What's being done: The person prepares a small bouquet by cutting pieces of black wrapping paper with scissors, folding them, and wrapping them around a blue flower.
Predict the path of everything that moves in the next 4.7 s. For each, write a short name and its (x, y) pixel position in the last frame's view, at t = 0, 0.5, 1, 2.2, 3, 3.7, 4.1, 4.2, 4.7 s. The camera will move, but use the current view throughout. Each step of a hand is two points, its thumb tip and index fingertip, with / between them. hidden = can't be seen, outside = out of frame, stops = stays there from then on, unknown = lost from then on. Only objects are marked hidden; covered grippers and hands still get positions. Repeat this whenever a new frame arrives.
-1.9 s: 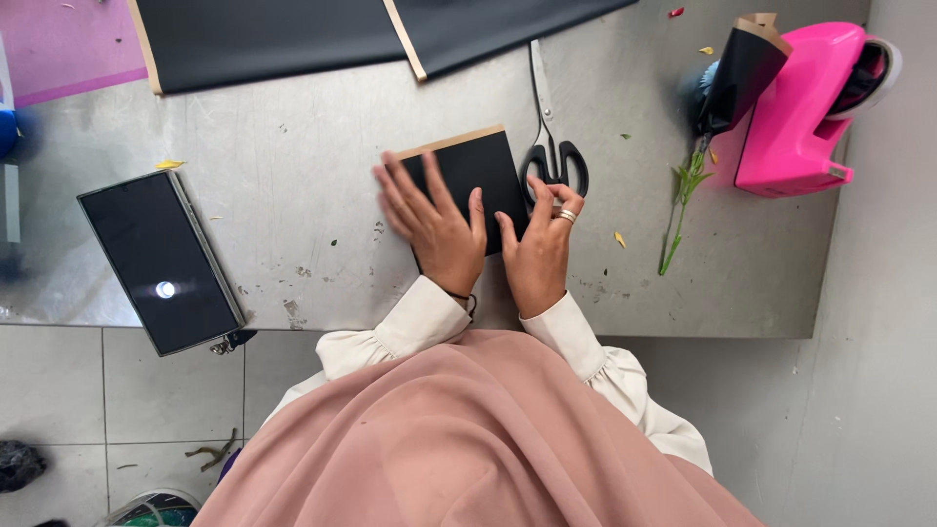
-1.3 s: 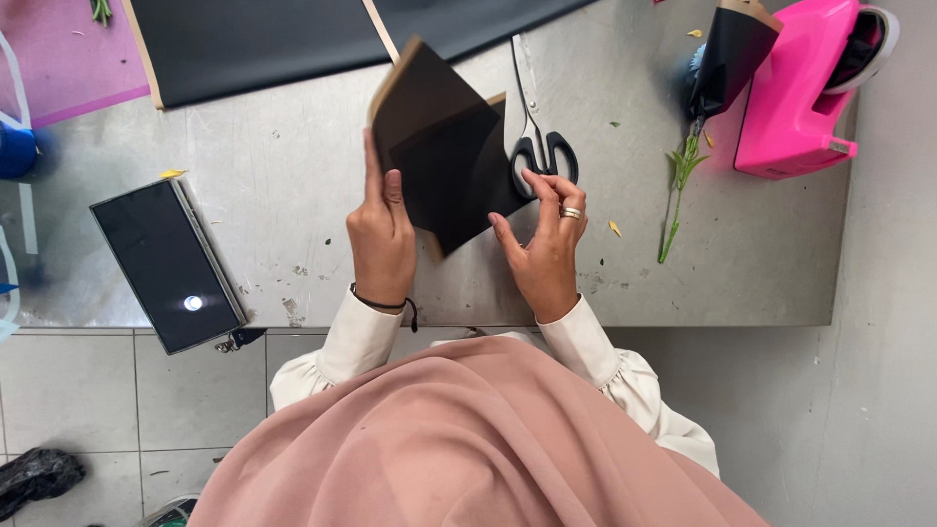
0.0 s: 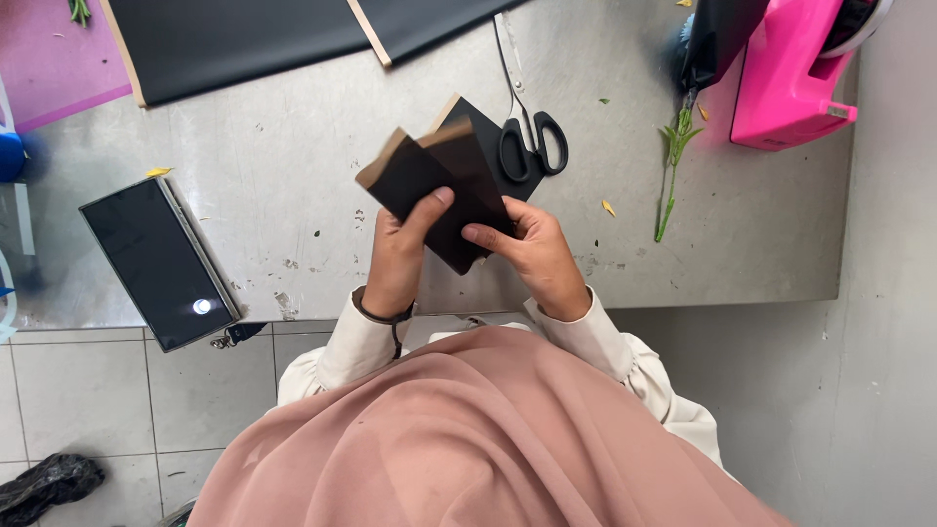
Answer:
blue flower in black wrapping: (703, 51) (699, 54) (603, 151) (576, 161) (554, 160) (548, 149) (574, 141) (570, 147) (521, 205)
small gold-edged black paper sheet: (436, 193) (415, 180) (462, 157) (457, 172) (430, 176) (447, 177) (480, 182) (477, 180) (408, 229)
left hand: (448, 197)/(445, 177) (440, 202)/(428, 191) (491, 192)/(477, 178) (502, 222)/(488, 233) (494, 227)/(481, 242) (490, 227)/(478, 243) (499, 268)/(511, 261) (499, 259)/(507, 257) (483, 267)/(484, 257)
right hand: (460, 230)/(473, 201) (666, 91)/(705, 99) (569, 215)/(566, 215) (534, 225)/(549, 209) (526, 229)/(539, 208) (516, 221)/(527, 208) (532, 218)/(541, 211) (526, 224)/(533, 218) (511, 256)/(520, 266)

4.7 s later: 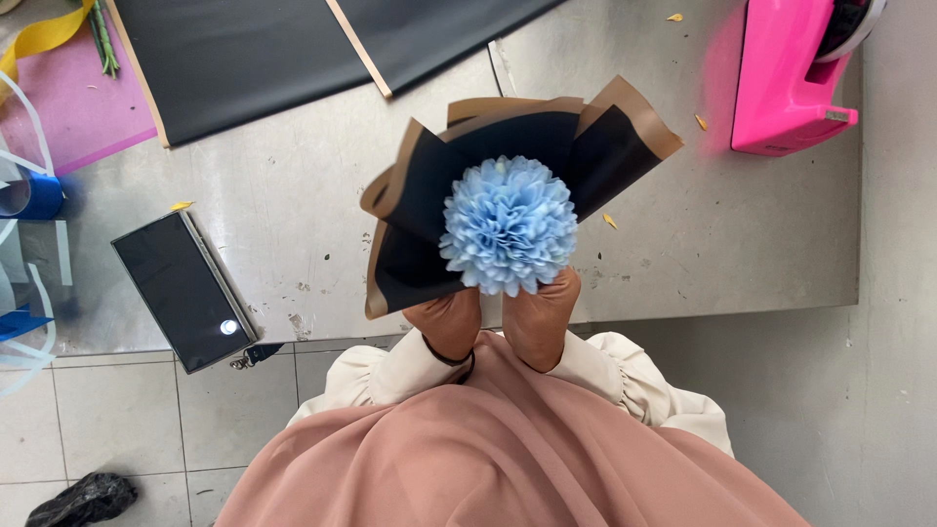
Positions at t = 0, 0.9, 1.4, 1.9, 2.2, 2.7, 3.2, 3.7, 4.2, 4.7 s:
blue flower in black wrapping: (512, 214) (476, 150) (490, 174) (466, 181) (467, 182) (481, 193) (445, 155) (457, 149) (473, 135) (508, 130)
small gold-edged black paper sheet: (407, 242) (404, 181) (443, 200) (428, 201) (427, 195) (413, 206) (367, 163) (378, 151) (400, 144) (417, 155)
left hand: (481, 276)/(482, 266) (461, 233)/(472, 235) (459, 250)/(467, 253) (446, 248)/(444, 251) (446, 251)/(443, 253) (428, 253)/(443, 261) (425, 228)/(442, 242) (438, 221)/(454, 239) (454, 220)/(474, 218) (470, 232)/(486, 247)
right hand: (508, 264)/(517, 273) (477, 244)/(476, 234) (432, 188)/(436, 161) (398, 172)/(389, 151) (388, 177)/(390, 152) (510, 175)/(509, 142) (860, 123)/(846, 119) (865, 88)/(876, 82) (748, 176)/(749, 175) (487, 235)/(504, 233)

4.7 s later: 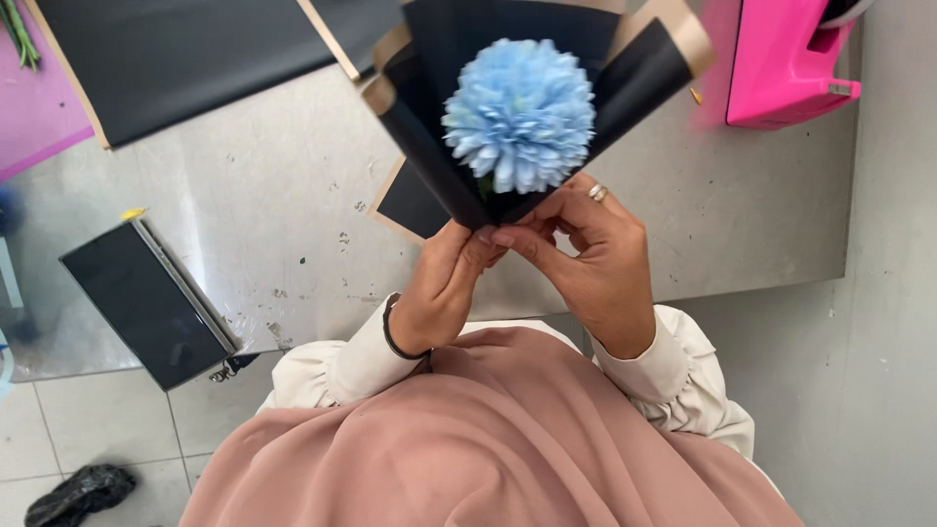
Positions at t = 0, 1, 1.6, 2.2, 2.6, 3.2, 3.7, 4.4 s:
blue flower in black wrapping: (520, 114) (616, 153) (580, 186) (633, 247) (638, 142) (685, 140) (651, 88) (558, 151)
small gold-edged black paper sheet: (417, 146) (544, 176) (479, 210) (500, 226) (534, 95) hidden hidden (435, 171)
left hand: (481, 231)/(497, 245) (483, 242)/(502, 203) (475, 273)/(500, 238) (473, 303)/(466, 294) (491, 257)/(489, 232) (490, 271)/(496, 303) (490, 242)/(501, 241) (471, 250)/(480, 240)
right hand: (499, 234)/(518, 232) (505, 239)/(515, 213) (508, 262)/(514, 250) (555, 251)/(564, 234) (504, 228)/(518, 210) (511, 252)/(528, 225) (511, 228)/(508, 213) (497, 215)/(525, 226)

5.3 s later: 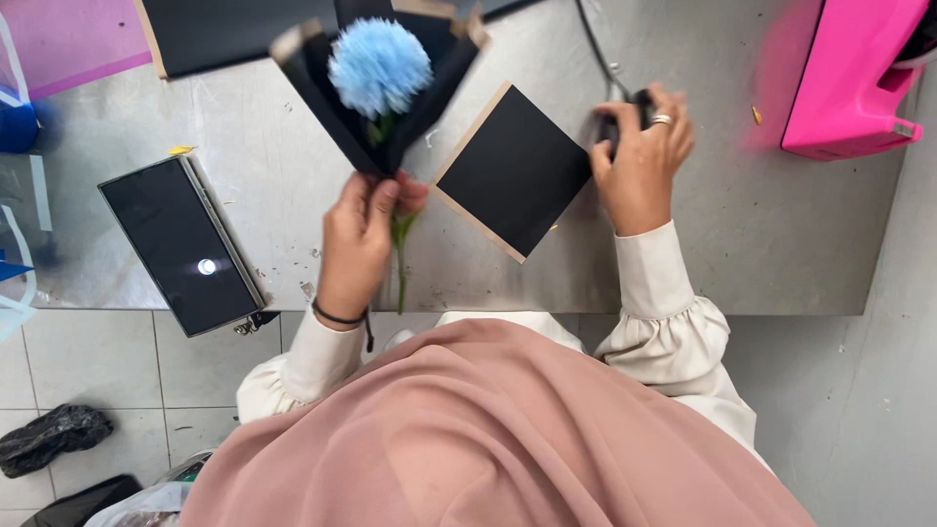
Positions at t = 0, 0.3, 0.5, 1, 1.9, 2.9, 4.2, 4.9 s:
blue flower in black wrapping: (379, 81) (431, 106) (437, 107) (481, 145) (557, 211) (355, 110) (343, 107) (315, 117)
small gold-edged black paper sheet: (315, 95) (363, 115) (369, 118) (394, 149) (491, 213) hidden hidden hidden
small gold-edged black paper sheet: (514, 170) (509, 179) (513, 185) (515, 224) (515, 224) (498, 168) (513, 186) (500, 205)
black-handled scissors: (613, 81) (652, 73) stops
left hand: (390, 185)/(402, 185) (421, 201)/(433, 189) (430, 205)/(437, 199) (438, 241)/(444, 246) (453, 273)/(458, 267) (435, 193)/(422, 184) (457, 194)/(433, 200) (495, 214)/(431, 207)
right hand: (593, 148)/(600, 112) (527, 193)/(565, 148) (531, 195)/(551, 151) (583, 201)/(647, 140) (618, 267)/(664, 292) (543, 160)/(539, 143) (555, 226)/(555, 226) (516, 245)/(550, 189)

